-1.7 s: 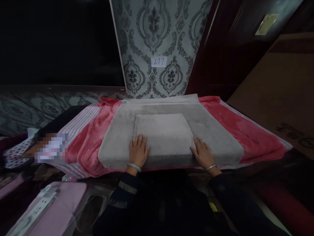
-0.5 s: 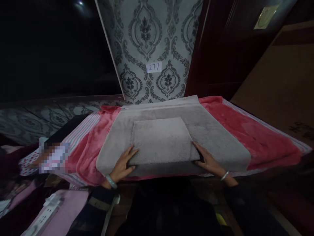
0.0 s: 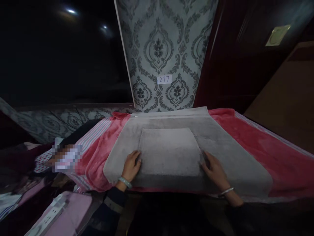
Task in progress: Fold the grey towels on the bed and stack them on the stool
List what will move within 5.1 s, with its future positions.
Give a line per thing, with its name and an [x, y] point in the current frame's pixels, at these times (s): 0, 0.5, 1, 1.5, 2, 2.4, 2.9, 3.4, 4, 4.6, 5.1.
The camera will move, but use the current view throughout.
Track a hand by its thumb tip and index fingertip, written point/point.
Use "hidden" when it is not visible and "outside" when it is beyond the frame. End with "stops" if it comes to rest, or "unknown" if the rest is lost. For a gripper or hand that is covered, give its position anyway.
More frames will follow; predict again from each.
left hand: [141, 158]/[143, 151] [169, 148]/[165, 140] [170, 158]/[167, 147] [158, 136]/[156, 131] [153, 136]/[154, 130] [155, 134]/[154, 130] [157, 139]/[156, 133] [161, 153]/[161, 145] [162, 153]/[161, 145] [156, 158]/[156, 148] [157, 158]/[156, 149]
right hand: [198, 160]/[198, 149] [170, 148]/[169, 140] [171, 148]/[170, 140] [171, 149]/[169, 141] [154, 135]/[152, 130] [173, 133]/[174, 129] [191, 141]/[191, 135] [171, 159]/[172, 149] [198, 159]/[197, 149] [164, 166]/[166, 154] [194, 165]/[195, 155]

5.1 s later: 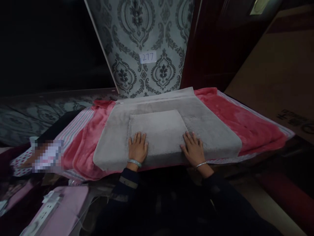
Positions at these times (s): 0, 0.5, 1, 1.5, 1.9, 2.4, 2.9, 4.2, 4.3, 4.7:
left hand: [146, 143]/[145, 134] [147, 145]/[145, 135] [146, 146]/[144, 136] [152, 125]/[149, 118] [144, 122]/[140, 118] [145, 122]/[141, 118] [146, 121]/[142, 117] [129, 139]/[127, 133] [129, 138]/[128, 133] [132, 139]/[134, 134]
right hand: [181, 144]/[181, 134] [155, 144]/[153, 134] [182, 139]/[181, 131] [157, 125]/[156, 119] [153, 125]/[152, 118] [162, 119]/[164, 114] [178, 125]/[178, 119] [185, 140]/[185, 132] stops

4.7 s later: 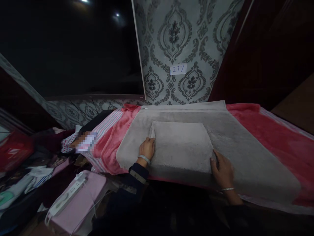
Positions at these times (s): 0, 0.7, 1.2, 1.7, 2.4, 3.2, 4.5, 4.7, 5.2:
left hand: [152, 143]/[155, 139] [149, 138]/[150, 138] [149, 138]/[150, 138] [150, 138]/[150, 141] [152, 136]/[151, 138] [154, 125]/[155, 126] stops
right hand: [211, 158]/[211, 150] [212, 147]/[210, 146] [207, 140]/[208, 143] [209, 139]/[210, 144] [203, 130]/[204, 133] [198, 124]/[200, 128] [200, 126]/[201, 127] stops

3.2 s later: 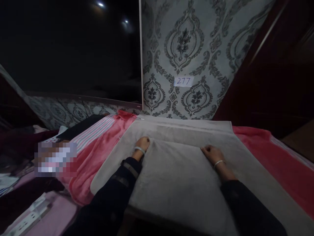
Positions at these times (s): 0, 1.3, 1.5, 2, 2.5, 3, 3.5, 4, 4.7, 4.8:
left hand: [149, 142]/[150, 144] [149, 141]/[150, 142] [148, 140]/[149, 142] [147, 140]/[149, 142] [149, 145]/[149, 147] [136, 185]/[136, 186] [137, 191]/[136, 192] [135, 190]/[133, 193] [165, 181]/[163, 161] [168, 184]/[166, 164]
right hand: [202, 148]/[204, 153] [204, 151]/[205, 152] [207, 150]/[207, 151] [206, 151]/[206, 152] [216, 171]/[211, 161] [238, 234]/[236, 225] outside/[234, 232] outside [196, 191]/[197, 171] [192, 189]/[193, 171]

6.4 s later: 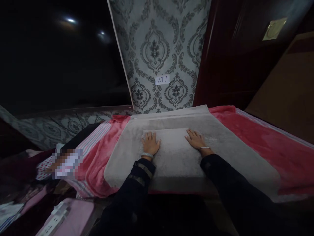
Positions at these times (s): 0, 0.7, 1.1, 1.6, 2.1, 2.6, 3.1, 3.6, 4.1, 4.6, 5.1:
small grey towel: [170, 152] [170, 152] [170, 152] [170, 152] [170, 152] [173, 152] [172, 151] [172, 152] [172, 152] [173, 143] [171, 154]
left hand: [159, 140]/[155, 134] [161, 136]/[159, 132] [156, 136]/[152, 131] [160, 154]/[158, 146] [164, 161]/[161, 150] [147, 178]/[143, 158] [138, 173]/[144, 156] [137, 164]/[146, 149] [139, 157]/[149, 153] [143, 135]/[144, 133] unknown
right hand: [186, 137]/[186, 131] [162, 137]/[160, 133] [183, 135]/[185, 130] [173, 153]/[170, 144] [199, 163]/[198, 150] [204, 177]/[208, 158] [208, 173]/[208, 154] [213, 164]/[207, 149] [209, 158]/[195, 149] [206, 136]/[202, 134] [194, 127]/[193, 131]

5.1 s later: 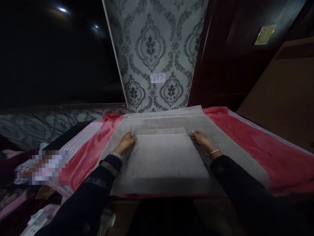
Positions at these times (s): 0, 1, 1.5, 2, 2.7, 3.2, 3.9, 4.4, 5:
right hand: [189, 127]/[187, 131] [184, 141]/[183, 134] [187, 135]/[186, 135] [177, 137]/[174, 130] [174, 143]/[178, 135] [181, 144]/[184, 136] [174, 162]/[177, 150] [185, 159]/[187, 149] [173, 143]/[178, 136]

